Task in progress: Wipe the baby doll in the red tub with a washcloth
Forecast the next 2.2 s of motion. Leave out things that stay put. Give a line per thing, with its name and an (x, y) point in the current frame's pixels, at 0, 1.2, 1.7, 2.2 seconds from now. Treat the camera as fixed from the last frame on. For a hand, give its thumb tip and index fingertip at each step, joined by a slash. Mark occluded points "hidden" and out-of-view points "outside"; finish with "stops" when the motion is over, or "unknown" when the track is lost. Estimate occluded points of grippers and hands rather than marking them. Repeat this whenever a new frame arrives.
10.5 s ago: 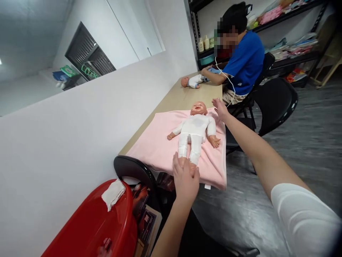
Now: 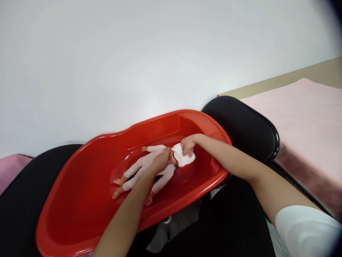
small white washcloth: (183, 155) (180, 162) (181, 161) (164, 159)
left hand: (172, 160)/(173, 149) (173, 159)/(172, 150) (176, 159)/(171, 159) (155, 158)/(155, 157)
right hand: (183, 158)/(186, 157) (188, 169)/(183, 167) (183, 167)/(176, 165) (171, 150)/(166, 145)

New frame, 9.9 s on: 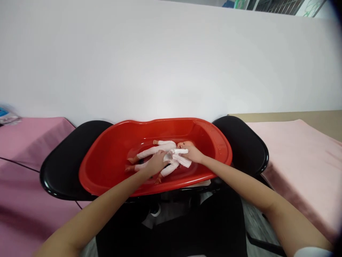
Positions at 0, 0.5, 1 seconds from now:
baby doll with white cloth body: (162, 153) (164, 150) (167, 148)
small white washcloth: (177, 157) (198, 150) (199, 150)
right hand: (179, 155)/(178, 155) (198, 145)/(195, 146) (198, 144)/(195, 146)

